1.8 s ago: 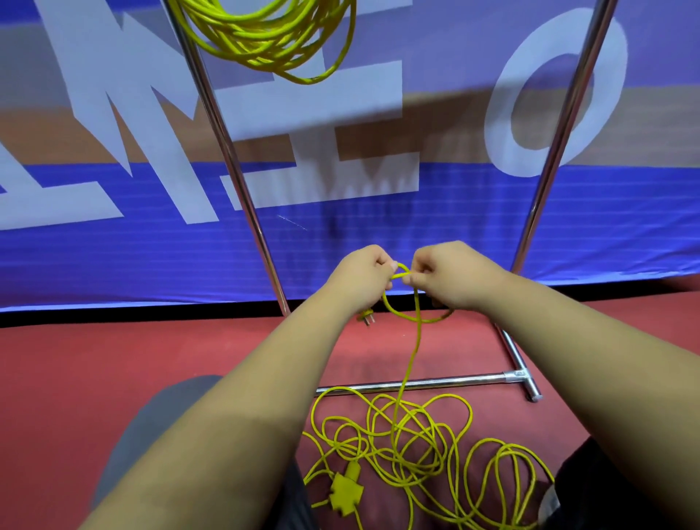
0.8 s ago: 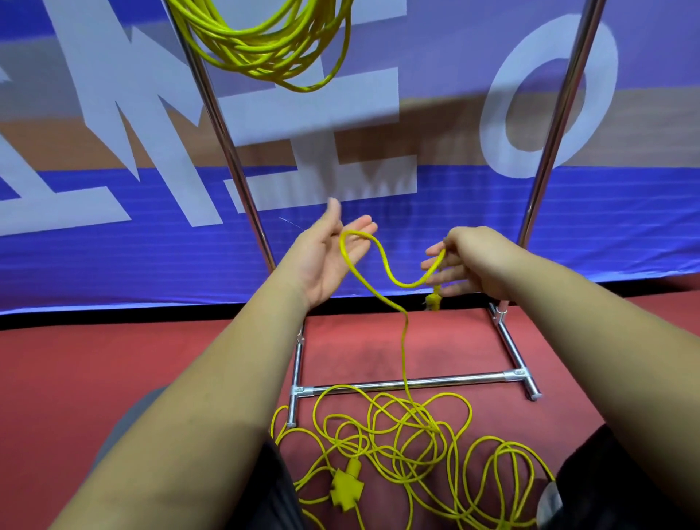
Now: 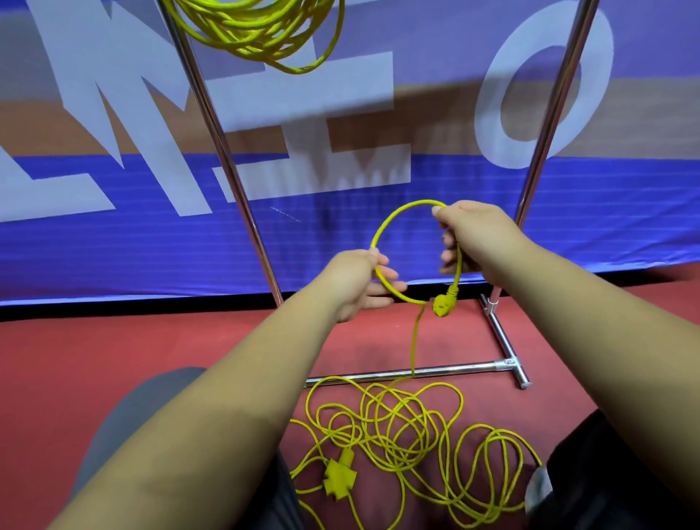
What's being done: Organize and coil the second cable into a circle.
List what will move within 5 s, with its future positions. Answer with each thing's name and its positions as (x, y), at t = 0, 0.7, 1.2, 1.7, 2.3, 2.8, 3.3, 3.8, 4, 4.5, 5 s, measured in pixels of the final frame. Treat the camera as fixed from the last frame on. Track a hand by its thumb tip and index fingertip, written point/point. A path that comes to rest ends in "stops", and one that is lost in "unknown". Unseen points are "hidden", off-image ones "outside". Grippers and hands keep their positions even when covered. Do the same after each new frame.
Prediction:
yellow extension cable with plug and multi-socket end: (420, 303) (425, 292) (411, 306) (415, 298) (387, 256) (370, 273) (417, 277) (405, 290) (404, 317) (411, 320) (419, 297)
left hand: (376, 252)/(388, 263) (404, 296)/(397, 313) (392, 275)/(389, 287) (422, 283)/(419, 309) (384, 311)/(384, 294) (370, 254)/(368, 273) (377, 230)/(378, 226) (351, 227)/(354, 231) (359, 234)/(364, 241) (351, 228)/(357, 230) (420, 307)/(420, 307)
right hand: (434, 211)/(439, 228) (446, 225)/(422, 216) (427, 245)/(412, 242) (418, 247)/(412, 255) (436, 172)/(407, 169) (455, 174)/(439, 175) (450, 237)/(432, 217) (417, 247)/(439, 284) (429, 259)/(423, 270) (395, 240)/(387, 273) (427, 213)/(415, 232)

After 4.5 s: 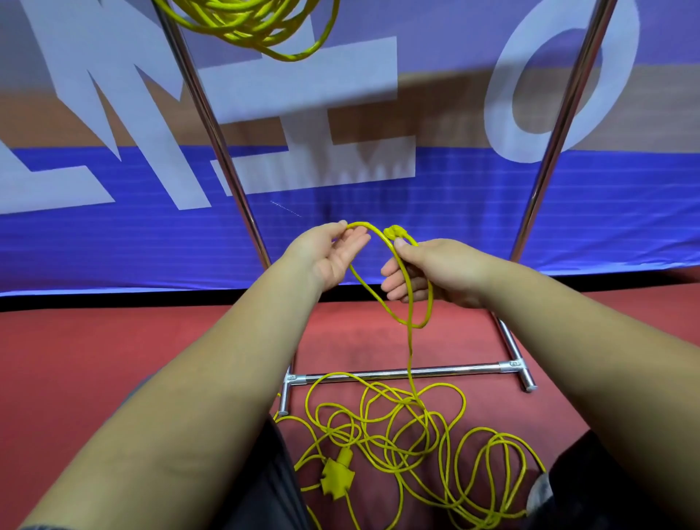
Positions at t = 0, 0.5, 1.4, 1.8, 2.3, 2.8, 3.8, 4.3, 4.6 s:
yellow extension cable with plug and multi-socket end: (410, 323) (419, 300) (429, 319) (428, 312) (422, 305) (411, 319) (410, 311) (426, 323) (429, 314)
left hand: (349, 226)/(355, 228) (419, 311)/(420, 310) (368, 401)/(375, 403) (321, 368)/(328, 372) (377, 263)/(373, 278) (354, 224)/(361, 235) (408, 246)/(404, 254) (400, 386)/(405, 385) (366, 400)/(379, 402)
right hand: (394, 240)/(385, 274) (429, 211)/(416, 231) (468, 177)/(434, 192) (460, 181)/(446, 188) (431, 234)/(397, 248) (394, 244)/(383, 272) (424, 209)/(399, 226) (435, 202)/(415, 219) (432, 208)/(419, 214)

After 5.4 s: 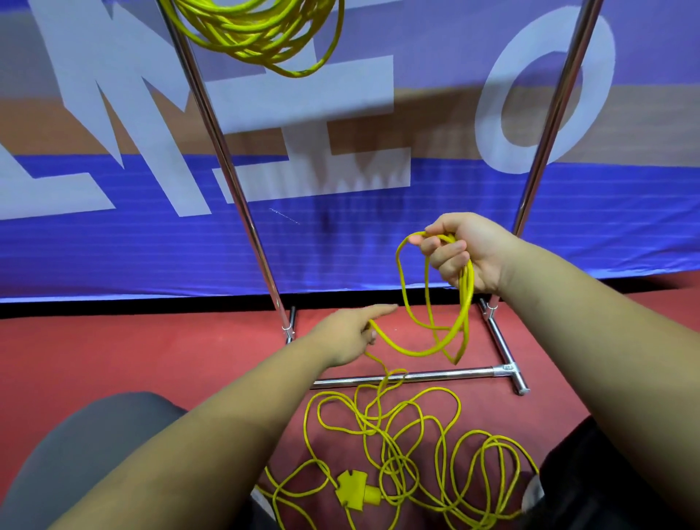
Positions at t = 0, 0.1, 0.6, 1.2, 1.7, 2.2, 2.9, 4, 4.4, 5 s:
yellow extension cable with plug and multi-socket end: (435, 328) (437, 331) (440, 343) (431, 307) (448, 302) (439, 305) (431, 302) (439, 303) (444, 305) (444, 309)
left hand: (370, 331)/(394, 307) (380, 335)/(411, 301) (406, 368)/(433, 353) (349, 358)/(352, 363) (363, 426)/(371, 435) (341, 283)/(343, 290) (365, 198)/(363, 210) (415, 333)/(421, 329) (433, 311)/(420, 320) (439, 330)/(427, 332)
right hand: (426, 233)/(414, 239) (418, 234)/(407, 243) (455, 195)/(438, 211) (464, 188)/(451, 197) (474, 177)/(459, 181) (456, 189)/(441, 205) (423, 221)/(409, 226) (431, 208)/(425, 222) (454, 194)/(435, 215) (432, 205)/(437, 225)

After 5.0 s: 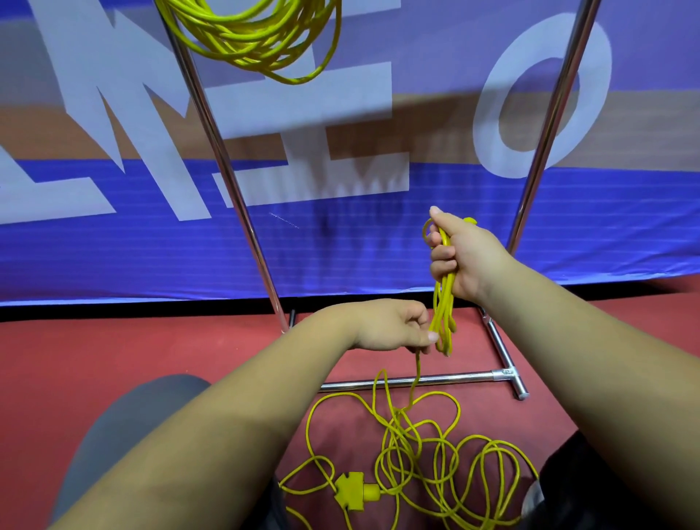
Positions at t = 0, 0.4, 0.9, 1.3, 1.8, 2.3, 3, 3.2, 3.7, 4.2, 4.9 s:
yellow extension cable with plug and multi-socket end: (442, 314) (430, 320) (437, 320) (430, 316) (410, 337) (407, 313) (444, 289) (441, 292) (413, 315) (408, 309) (405, 317)
left hand: (437, 335)/(424, 336) (371, 402)/(389, 409) (363, 361)/(360, 364) (318, 232)/(335, 209) (359, 255)/(364, 257) (356, 282)/(366, 282) (321, 339)/(325, 338) (322, 306)/(325, 306) (343, 265)/(349, 260) (298, 283)/(320, 285) (347, 264)/(343, 260)
right hand: (430, 210)/(434, 230) (431, 203)/(414, 220) (442, 204)/(440, 209) (426, 215)/(409, 234) (377, 258)/(384, 268) (394, 250)/(385, 257) (458, 206)/(453, 204) (444, 214)/(445, 222) (387, 252)/(408, 273) (410, 228)/(411, 245) (377, 261)/(376, 284)

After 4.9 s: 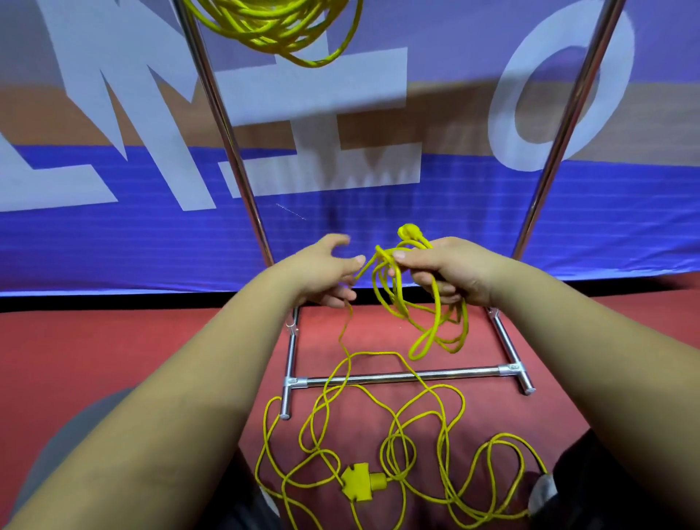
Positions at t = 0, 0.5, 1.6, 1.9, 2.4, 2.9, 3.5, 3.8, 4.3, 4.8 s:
yellow extension cable with plug and multi-socket end: (421, 311) (417, 322) (431, 316) (431, 325) (434, 340) (433, 348) (431, 340) (433, 329) (439, 326) (435, 309)
left hand: (362, 257)/(356, 253) (357, 311)/(341, 318) (334, 287)/(344, 290) (333, 286)/(341, 295) (403, 286)/(374, 253) (387, 270)/(370, 287) (393, 295)/(371, 297) (399, 297)/(381, 306) (386, 295)/(361, 310) (381, 223)/(392, 235)
right hand: (395, 254)/(392, 277) (403, 260)/(401, 278) (428, 238)/(418, 239) (423, 225)/(403, 249) (417, 251)/(409, 260) (410, 273)/(398, 279) (421, 235)/(426, 252) (431, 217)/(436, 241) (434, 234)/(443, 245) (432, 243)/(434, 256)

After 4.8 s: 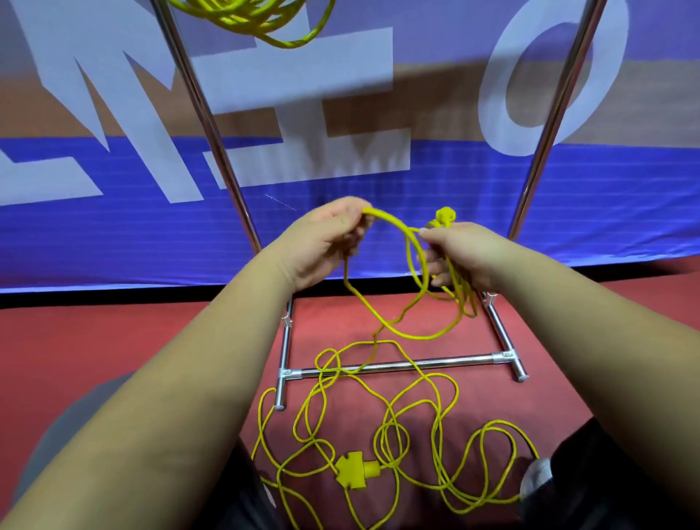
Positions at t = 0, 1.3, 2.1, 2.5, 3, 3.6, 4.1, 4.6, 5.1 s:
yellow extension cable with plug and multi-socket end: (421, 297) (410, 297) (424, 253) (427, 257) (415, 245) (421, 283) (414, 296) (408, 300) (390, 308)
left hand: (363, 210)/(375, 223) (360, 251)/(370, 235) (368, 373)/(375, 383) (361, 266)/(351, 262) (259, 177)/(285, 178) (318, 283)/(294, 282) (317, 267)/(320, 259) (309, 285)/(306, 290) (366, 219)/(379, 194)
right hand: (419, 231)/(421, 244) (396, 180)/(389, 201) (458, 125)/(443, 129) (461, 127)/(445, 134) (477, 130)/(464, 135) (440, 163)/(432, 177) (423, 184)/(415, 197) (403, 200)/(397, 214) (385, 236)/(384, 226)

